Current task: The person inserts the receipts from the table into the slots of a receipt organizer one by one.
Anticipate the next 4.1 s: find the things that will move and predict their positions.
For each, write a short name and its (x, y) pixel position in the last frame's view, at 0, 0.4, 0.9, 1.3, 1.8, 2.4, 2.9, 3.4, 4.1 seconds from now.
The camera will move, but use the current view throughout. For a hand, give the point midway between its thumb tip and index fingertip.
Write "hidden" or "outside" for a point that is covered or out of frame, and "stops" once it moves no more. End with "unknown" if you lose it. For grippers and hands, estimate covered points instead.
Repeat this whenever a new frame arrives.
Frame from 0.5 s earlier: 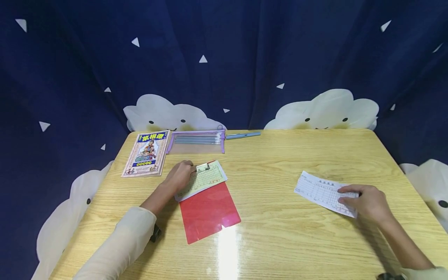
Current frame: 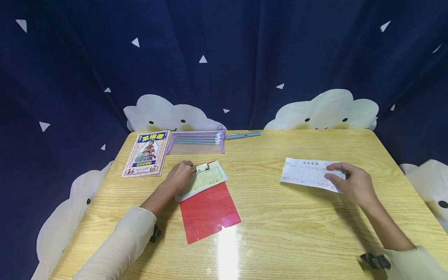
white paper receipt: (313, 174) (270, 167) (224, 184) (208, 191) (202, 185) (201, 185) (201, 184) stops
right hand: (329, 171) (284, 163) (237, 176) (223, 180) (217, 176) (216, 176) (215, 174) (214, 173) (214, 171)

